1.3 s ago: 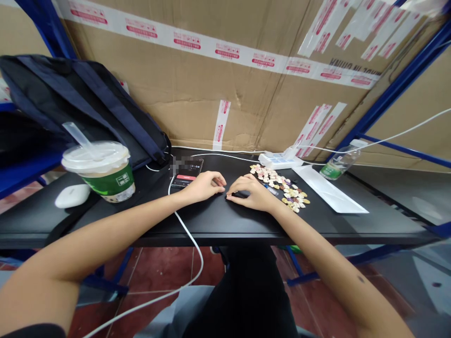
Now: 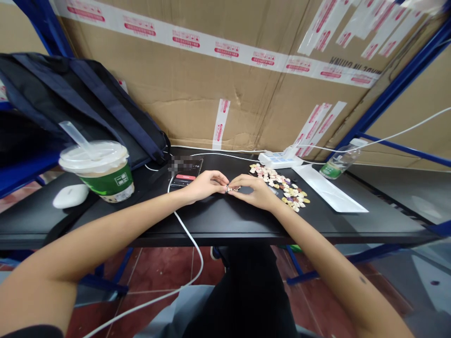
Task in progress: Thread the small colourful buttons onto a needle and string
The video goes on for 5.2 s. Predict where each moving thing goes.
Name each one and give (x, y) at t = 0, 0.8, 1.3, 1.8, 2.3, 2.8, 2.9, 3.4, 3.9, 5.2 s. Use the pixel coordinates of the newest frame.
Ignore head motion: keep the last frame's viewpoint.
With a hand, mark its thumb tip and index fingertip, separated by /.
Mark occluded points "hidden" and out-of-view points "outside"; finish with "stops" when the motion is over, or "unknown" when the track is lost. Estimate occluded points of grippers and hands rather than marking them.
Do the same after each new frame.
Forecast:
round cream button: hidden (226, 189) (225, 188) (225, 188) (224, 188) (227, 190) (226, 191) (229, 179) stops
left hand: (228, 191)/(229, 184) (227, 190)/(227, 187) (221, 190)/(224, 190) (224, 191)/(231, 189) (227, 189)/(227, 187) (228, 192)/(227, 192) (227, 191)/(226, 192) (220, 184)/(221, 184) (226, 190)/(224, 189) (229, 194)/(226, 193)
right hand: (232, 193)/(227, 191) (243, 184)/(238, 182) (260, 181)/(261, 182) (254, 175)/(249, 172) (241, 187)/(239, 187) (239, 187)/(237, 188) (239, 187)/(237, 188) (242, 180)/(240, 181) (247, 185)/(247, 186) (237, 189)/(237, 189)

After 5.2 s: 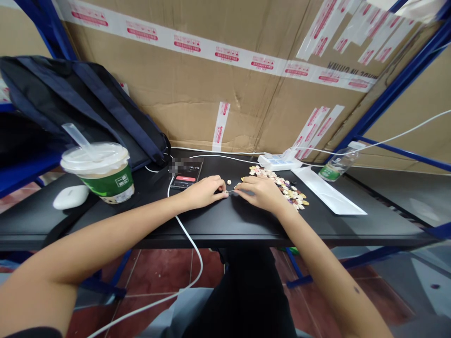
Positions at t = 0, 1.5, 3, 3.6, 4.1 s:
pale patterned button: (226, 194) (230, 183) stops
small whitish button: hidden (240, 185) (240, 185) (240, 185) (230, 194)
left hand: (229, 196)/(225, 194) (225, 192)/(225, 190) (218, 185)/(221, 185) (220, 187)/(222, 185) (229, 198)/(226, 194)
right hand: (237, 190)/(237, 191) (246, 186)/(246, 187) (249, 180)/(250, 181) (253, 181)/(253, 182) (242, 190)/(242, 191)

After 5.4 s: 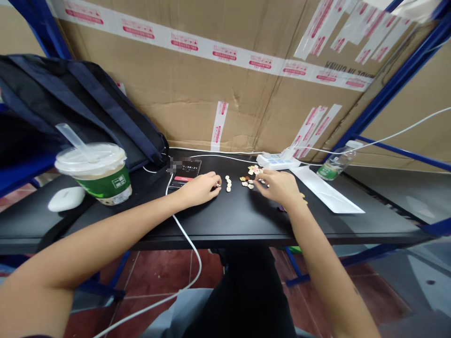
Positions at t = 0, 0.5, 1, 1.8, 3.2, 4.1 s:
thin metal needle tool: hidden hidden (243, 190) (239, 190) (246, 191) (235, 196)
white and pink button: (245, 184) (245, 184) (235, 191) (232, 191) (231, 187) (231, 187)
cream patterned button: (250, 186) (250, 186) hidden hidden (239, 192) (228, 197)
left hand: (220, 188)/(220, 188) (226, 197)/(232, 194) (227, 194)/(226, 191) (223, 195)/(222, 193) (225, 194)/(223, 193) (229, 200)/(227, 199)
right hand: (258, 180)/(258, 182) (256, 182)/(257, 183) (247, 188)/(246, 189) (243, 188)/(242, 190) (251, 189)/(252, 189) (238, 194)/(238, 195)

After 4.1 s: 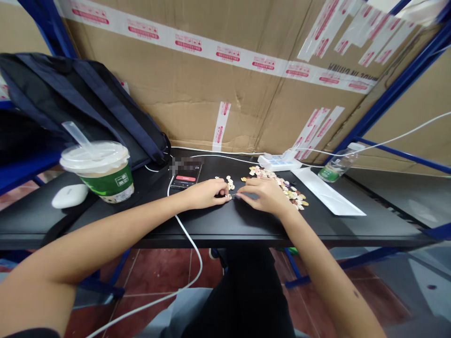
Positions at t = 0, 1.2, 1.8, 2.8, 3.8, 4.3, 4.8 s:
small whitish button: hidden hidden (252, 182) (229, 198) (231, 197) stops
left hand: (230, 200)/(228, 199) (221, 191)/(221, 191) (223, 192)/(222, 192) (231, 201)/(229, 199) (221, 197)/(227, 195) (226, 200)/(235, 201) (227, 199)/(235, 199)
right hand: (240, 194)/(240, 195) (252, 180)/(252, 180) (263, 180)/(265, 182) (240, 195)/(239, 196) (250, 182)/(250, 182) (259, 178)/(256, 179) (256, 179)/(253, 179)

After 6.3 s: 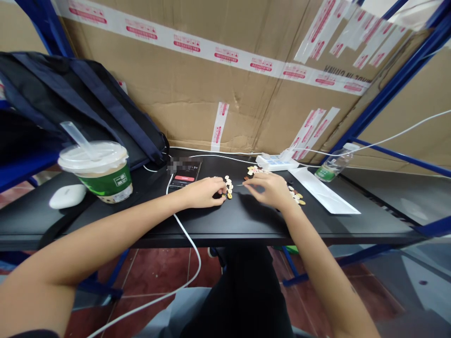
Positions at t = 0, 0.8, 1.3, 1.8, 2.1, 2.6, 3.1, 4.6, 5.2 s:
thin metal needle tool: (240, 185) (248, 182) (253, 181) (247, 187) (246, 187) (246, 186) (245, 186) (236, 198) (237, 190)
reddish brown button: (246, 178) (246, 178) (246, 181) (239, 198) (240, 199) hidden hidden (229, 202) (228, 201)
left hand: (224, 199)/(226, 197) (224, 198)/(226, 198) (224, 197)/(226, 198) (225, 200)/(229, 199) (231, 208)/(245, 199) (235, 212)/(247, 204) (235, 205)/(237, 205) (229, 204)/(228, 203) (222, 203)/(228, 203)
right hand: (249, 185)/(244, 185) (259, 177)/(257, 178) (259, 179)/(257, 179) (255, 187)/(252, 186) (255, 186)/(251, 186) (254, 186)/(250, 185) (253, 187)/(249, 186) (241, 198)/(238, 198) (244, 192)/(240, 192)

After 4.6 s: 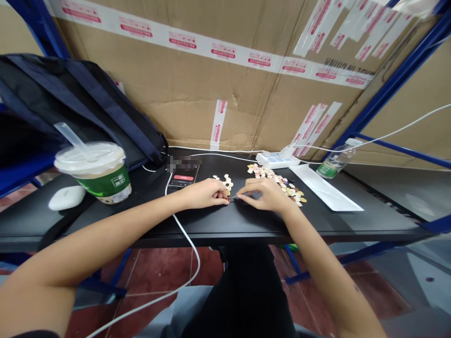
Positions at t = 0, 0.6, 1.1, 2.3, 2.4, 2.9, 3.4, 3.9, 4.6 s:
thin metal needle tool: (235, 197) (236, 189) (246, 179) hidden hidden hidden hidden hidden hidden
reddish brown button: (228, 201) (227, 200) (227, 200) (228, 194) (228, 194) (230, 190) (230, 192) hidden hidden
left hand: (228, 203)/(227, 202) (221, 202)/(227, 202) (222, 203)/(223, 202) (227, 199)/(227, 192) (227, 200)/(227, 192) (231, 197)/(230, 190) (232, 196)/(230, 197) (224, 193)/(224, 193) (226, 195)/(224, 193)
right hand: (240, 197)/(237, 197) (243, 190)/(240, 190) (255, 183)/(251, 180) (232, 199)/(229, 196) (232, 198)/(229, 195) (232, 196)/(227, 191) (233, 197)/(229, 196) (245, 185)/(243, 183) (232, 200)/(225, 197)

